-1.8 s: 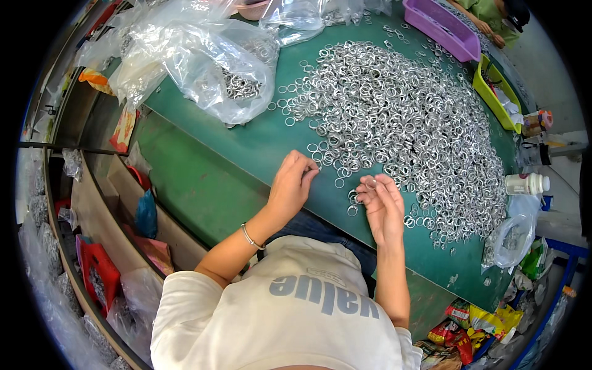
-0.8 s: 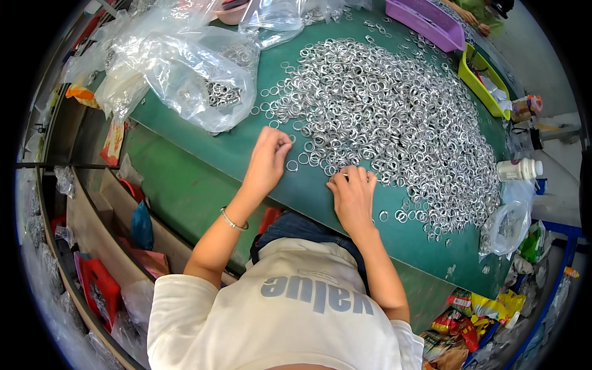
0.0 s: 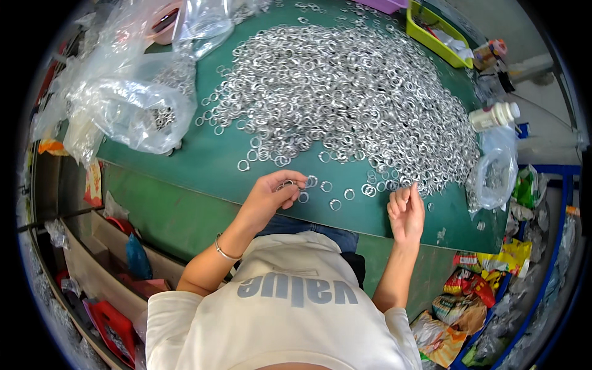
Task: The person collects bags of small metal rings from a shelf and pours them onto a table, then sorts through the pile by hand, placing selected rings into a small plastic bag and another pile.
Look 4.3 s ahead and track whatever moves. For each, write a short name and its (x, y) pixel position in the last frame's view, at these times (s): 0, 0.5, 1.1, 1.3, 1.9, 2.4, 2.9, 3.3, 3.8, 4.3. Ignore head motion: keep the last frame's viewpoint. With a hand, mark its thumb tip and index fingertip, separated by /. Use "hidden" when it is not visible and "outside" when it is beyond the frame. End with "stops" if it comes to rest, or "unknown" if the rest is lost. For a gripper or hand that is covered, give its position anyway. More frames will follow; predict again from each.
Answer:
handful of small metal rings: (288, 185) (314, 183) (349, 182) (353, 181) (363, 181) (371, 181) (374, 179) (376, 178) (380, 182) (380, 185)
small bunch of metal rings: hidden hidden (417, 199) (423, 209) (428, 222) (442, 216) (431, 213) hidden hidden hidden
left hand: (300, 187)/(307, 181) (360, 178)/(364, 172) (355, 158)/(355, 176) (373, 170)/(362, 184) (373, 181)/(375, 177) (386, 181)/(383, 184) (378, 176)/(381, 172) (390, 171)/(385, 176) (393, 186)/(393, 186) (390, 189)/(391, 182)
right hand: (415, 184)/(403, 197) (374, 188)/(376, 180) (420, 196)/(416, 198) (430, 196)/(424, 200) (416, 213)/(421, 209) (444, 215)/(442, 215) (424, 198)/(427, 197) (418, 196)/(425, 195) (427, 209)/(426, 206) (431, 209)/(426, 206)

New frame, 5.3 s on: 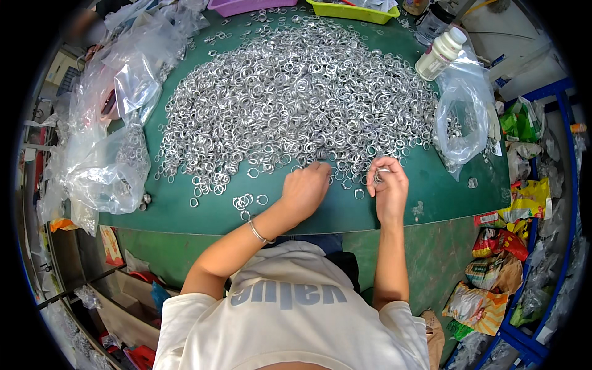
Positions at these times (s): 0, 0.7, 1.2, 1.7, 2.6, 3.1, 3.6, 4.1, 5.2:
handful of small metal rings: hidden hidden (323, 211) (315, 215) (299, 203) (303, 200) (303, 203) (308, 205) (308, 212)
small bunch of metal rings: (380, 174) (359, 180) hidden hidden hidden hidden hidden hidden hidden
small silver ring: hidden hidden hidden hidden (328, 177) (331, 189) (334, 196) (349, 194) hidden
left hand: (327, 178)/(327, 172) (325, 174)/(325, 171) (323, 185)/(335, 196) (323, 196)/(334, 195) (316, 199)/(321, 191) (323, 198)/(327, 186) (325, 200)/(329, 199) (327, 203)/(333, 202) (326, 209)/(332, 203)
right hand: (375, 168)/(372, 163) (348, 175)/(347, 171) (347, 185)/(338, 194) (330, 161)/(333, 159) (335, 182)/(339, 174) (339, 188)/(330, 189) (341, 195)/(329, 196) (357, 192)/(350, 196) (384, 156)/(387, 152)

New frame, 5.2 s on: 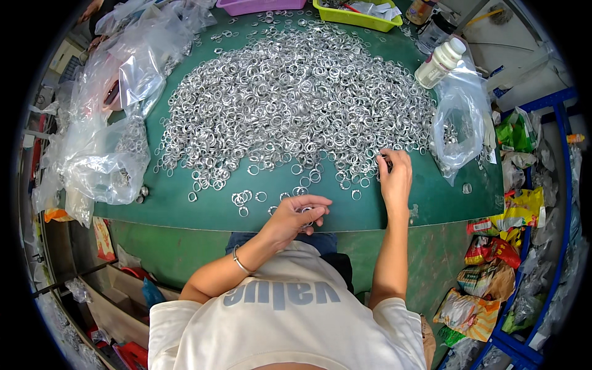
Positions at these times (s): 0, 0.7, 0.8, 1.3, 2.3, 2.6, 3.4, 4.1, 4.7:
handful of small metal rings: (305, 211) (305, 214) (305, 214) (306, 212) (316, 215) (305, 206) (281, 218) (313, 197) hidden
small silver ring: hidden hidden hidden (381, 160) (349, 212) (423, 185) (415, 187) (415, 187) hidden
left hand: (324, 208)/(330, 203) (321, 210)/(328, 204) (323, 210)/(330, 205) (324, 207)/(330, 201) (343, 219)/(349, 203) (325, 205)/(331, 200) (275, 194)/(301, 192) (255, 198)/(255, 180) (142, 151)/(137, 140)
right hand: (380, 160)/(383, 156) (410, 173)/(414, 171) (393, 155)/(398, 148) (381, 166)/(382, 161) (353, 212)/(356, 204) (421, 188)/(425, 184) (327, 200)/(330, 183) (315, 174)/(312, 182) (336, 162)/(331, 186)

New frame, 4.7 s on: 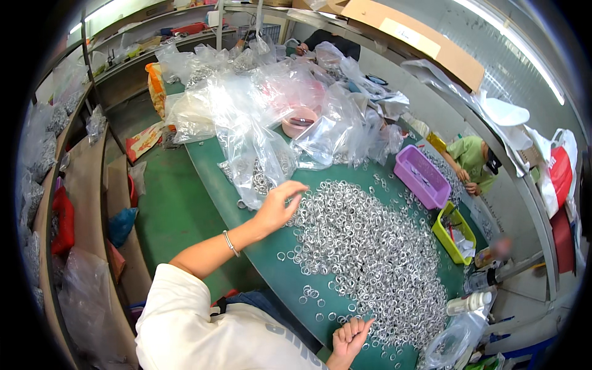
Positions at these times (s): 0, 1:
left hand: (298, 197)/(304, 189) (299, 142)/(309, 137)
right hand: (373, 320)/(360, 331) (345, 335)/(338, 342)

